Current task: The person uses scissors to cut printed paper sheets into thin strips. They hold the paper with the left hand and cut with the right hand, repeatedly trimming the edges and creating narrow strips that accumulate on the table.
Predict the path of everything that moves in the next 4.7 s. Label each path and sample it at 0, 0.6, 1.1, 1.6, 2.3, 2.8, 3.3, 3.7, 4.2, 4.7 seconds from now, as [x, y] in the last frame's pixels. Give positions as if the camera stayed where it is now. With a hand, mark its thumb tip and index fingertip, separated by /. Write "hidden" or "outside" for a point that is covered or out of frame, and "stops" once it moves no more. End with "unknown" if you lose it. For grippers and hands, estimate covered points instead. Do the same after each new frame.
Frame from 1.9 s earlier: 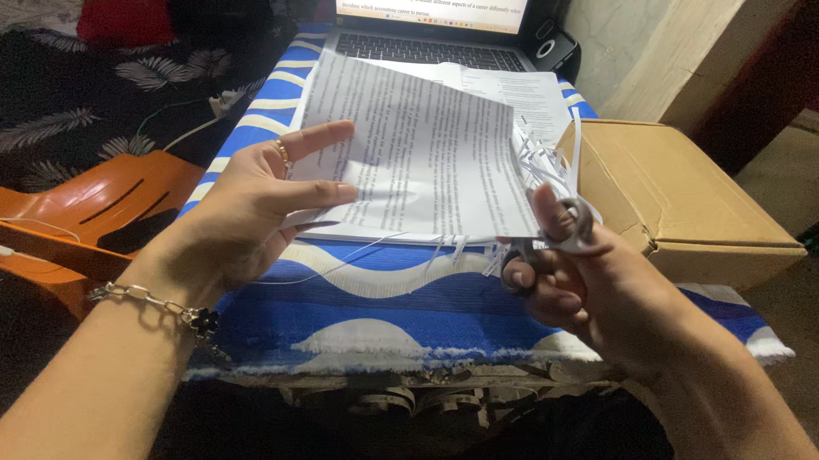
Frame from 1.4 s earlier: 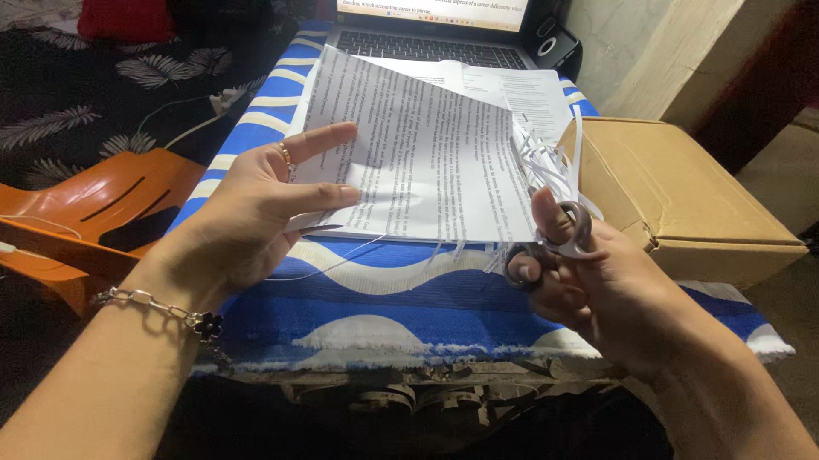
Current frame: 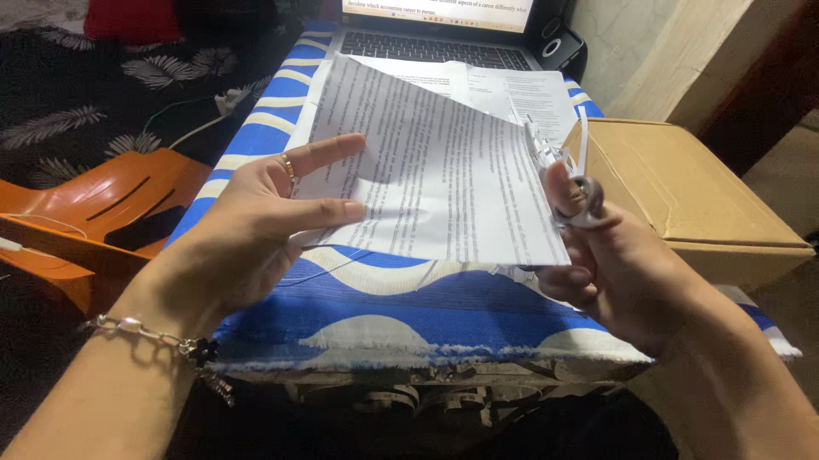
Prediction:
scissors with brown handles: [558, 204] [551, 202] [529, 215] [517, 223] stops
printed paper sheet: [433, 169] [428, 173] [392, 122] [388, 112] [387, 110] [387, 109] [387, 111] [396, 116] [404, 120] [401, 121]
left hand: [358, 213]/[362, 148] [354, 214]/[359, 153] [343, 161]/[335, 106] [347, 150]/[338, 92] [344, 148]/[335, 90] [344, 149]/[333, 91] [345, 150]/[334, 91] [349, 151]/[342, 93] [352, 159]/[349, 99] [351, 162]/[344, 101]
right hand: [569, 166]/[544, 228] [555, 168]/[551, 224] [561, 189]/[517, 256] [548, 210]/[505, 276] [548, 209]/[502, 273] [539, 209]/[503, 265] [543, 223]/[502, 276] [543, 217]/[504, 276] [553, 208]/[503, 268] [539, 211]/[497, 263]

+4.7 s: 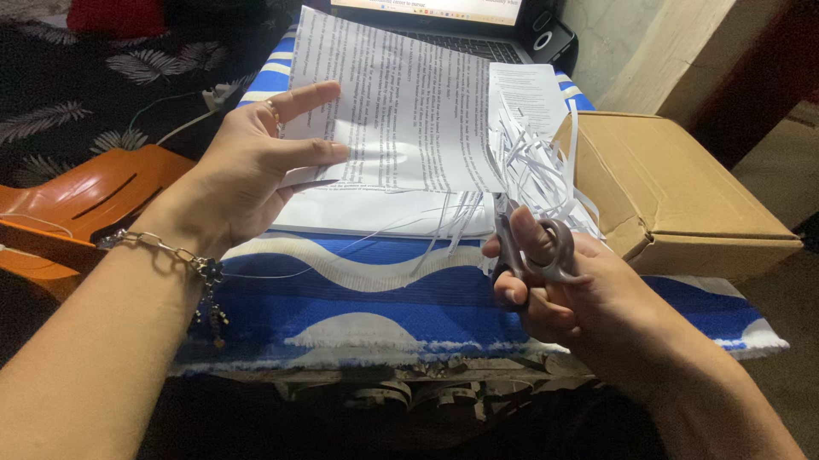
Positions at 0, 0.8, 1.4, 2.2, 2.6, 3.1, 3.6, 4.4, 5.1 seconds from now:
scissors with brown handles: [511, 217] [514, 218] [518, 217] [531, 217] [542, 209] [539, 211] [541, 202] [538, 194] [535, 195]
printed paper sheet: [394, 112] [402, 121] [404, 125] [407, 143] [416, 148] [413, 151] [418, 156] [420, 168] [418, 173]
left hand: [342, 154]/[335, 92] [350, 160]/[347, 102] [352, 170]/[347, 113] [354, 181]/[350, 123] [359, 191]/[357, 130] [359, 192]/[355, 134] [359, 202]/[357, 140] [352, 215]/[354, 154] [353, 212]/[357, 151]
right hand: [533, 203]/[491, 256] [534, 189]/[490, 246] [537, 195]/[498, 245] [535, 183]/[522, 228] [549, 164]/[525, 214] [544, 166]/[519, 212] [546, 171]/[541, 227] [546, 160]/[563, 226] [535, 169]/[540, 220]

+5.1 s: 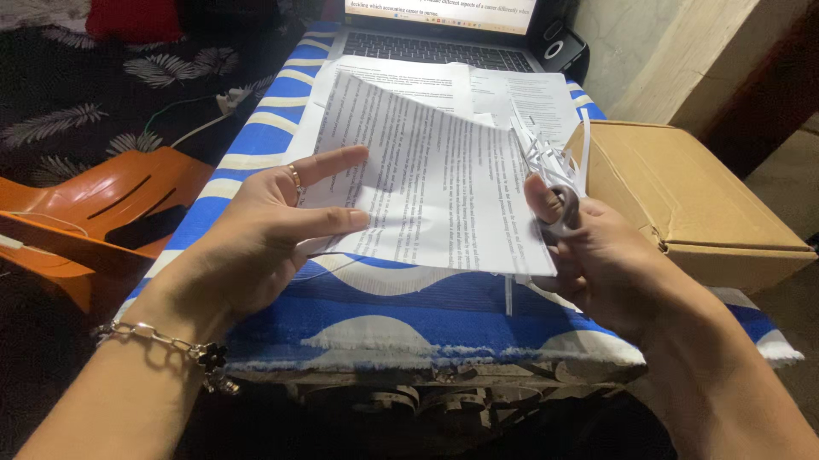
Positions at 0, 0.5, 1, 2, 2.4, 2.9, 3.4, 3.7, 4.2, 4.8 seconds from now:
scissors with brown handles: [544, 204] [534, 212] [528, 193] [563, 195] [575, 176] [595, 175] [525, 188] [529, 189] [579, 182] [506, 224]
printed paper sheet: [429, 181] [407, 141] [426, 148] [453, 168] [447, 185] [429, 138] [407, 132] [412, 141] [444, 155] [413, 110]
left hand: [365, 220]/[369, 159] [382, 163]/[364, 125] [426, 180]/[397, 139] [408, 199]/[391, 140] [344, 165]/[341, 129] [353, 178]/[353, 140] [431, 195]/[405, 136] [424, 195]/[391, 134] [375, 192]/[373, 148] [392, 170]/[367, 115]
right hand: [545, 179]/[549, 229] [521, 193]/[513, 226] [489, 187]/[493, 206] [519, 211]/[522, 216] [542, 212]/[537, 210] [572, 193]/[568, 203] [488, 196]/[485, 201] [489, 209]/[495, 203] [539, 214]/[545, 207] [540, 220]/[489, 269]

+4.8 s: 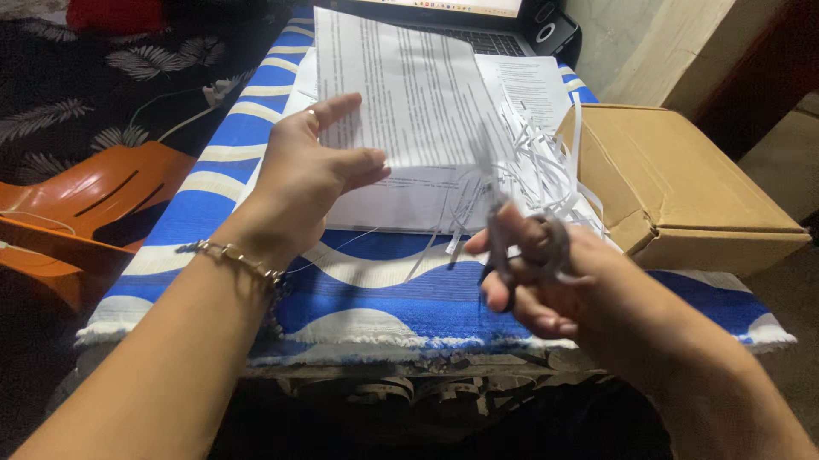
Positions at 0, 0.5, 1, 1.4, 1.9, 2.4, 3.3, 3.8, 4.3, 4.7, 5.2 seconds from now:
scissors with brown handles: [499, 211] [462, 212] [466, 202] [465, 201] [464, 201] [464, 202] [467, 204] [468, 198] stops
printed paper sheet: [403, 96] [434, 78] [446, 88] [446, 86] [444, 86] [444, 84] [444, 101] [456, 110] [463, 117] [459, 120] [450, 146]
left hand: [382, 158]/[356, 102] [405, 141]/[379, 84] [418, 147]/[393, 92] [420, 146]/[393, 89] [419, 147]/[392, 92] [418, 148]/[391, 93] [420, 154]/[391, 102] [427, 163]/[400, 110] [431, 169]/[406, 117] [430, 171]/[405, 119] [429, 176]/[403, 129]
right hand: [533, 206]/[483, 257] [484, 203]/[451, 262] [491, 192]/[448, 252] [490, 194]/[448, 253] [496, 192]/[445, 252] [495, 193]/[449, 253] [494, 201]/[452, 248] [495, 198]/[456, 247] [496, 188]/[456, 245] [495, 191]/[457, 245] [490, 183]/[459, 240]

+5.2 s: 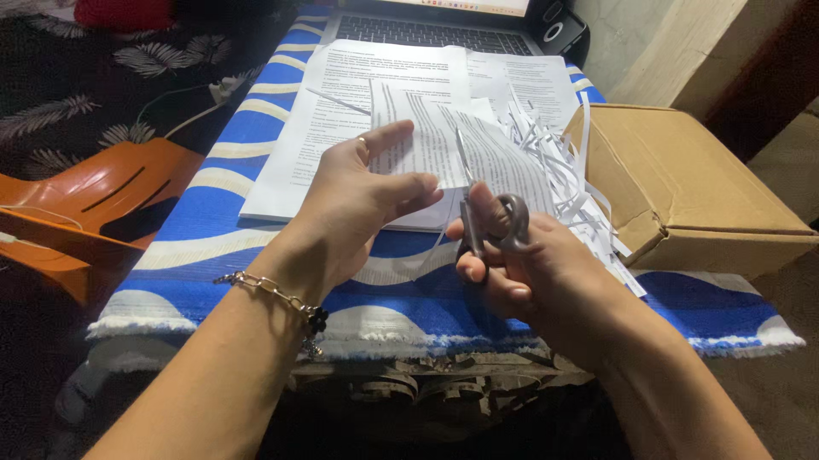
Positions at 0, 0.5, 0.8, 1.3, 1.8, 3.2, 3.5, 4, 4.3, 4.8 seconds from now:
scissors with brown handles: [473, 198] [467, 207] [466, 209] [466, 217] [465, 212] [470, 202] [470, 202] [477, 194] stops
printed paper sheet: [454, 147] [442, 158] [443, 155] [451, 158] [447, 145] [446, 157] [446, 157] [435, 156] stops
left hand: [433, 176]/[407, 130] [403, 138]/[396, 108] [409, 148]/[396, 104] [406, 162]/[392, 118] [408, 157]/[395, 101] [415, 176]/[399, 122] [416, 174]/[399, 122] [421, 174]/[406, 119] [424, 175]/[408, 121] [429, 180]/[411, 128]
right hand: [494, 184]/[463, 241] [481, 202]/[451, 250] [477, 204]/[450, 255] [474, 203]/[451, 263] [483, 200]/[447, 254] [486, 181]/[450, 246] [485, 184]/[450, 244] [486, 163]/[480, 231] [493, 169]/[484, 218] [484, 163]/[487, 214]

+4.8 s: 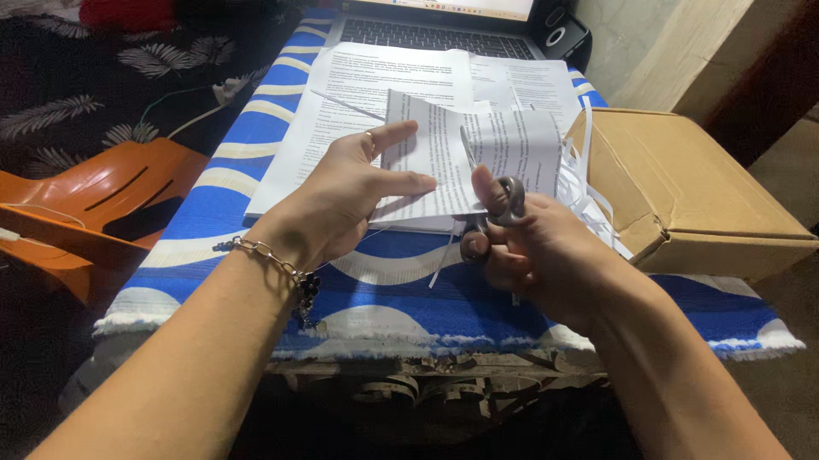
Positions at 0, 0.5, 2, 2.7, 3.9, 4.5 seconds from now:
scissors with brown handles: [482, 192] [486, 187] [488, 184] [476, 233] stops
printed paper sheet: [433, 160] [433, 164] [412, 161] [394, 124] [397, 120] [398, 118]
printed paper half-piece: [518, 148] [522, 147] [518, 187] stops
left hand: [432, 183]/[415, 131] [435, 189]/[419, 137] [417, 173]/[412, 135] [408, 158]/[388, 102] [411, 159]/[394, 100] [409, 157]/[393, 98]
right hand: [487, 166]/[490, 217] [495, 155]/[482, 206] [499, 160]/[477, 208] [510, 231]/[472, 288] [501, 229]/[465, 286] [504, 229]/[463, 283]

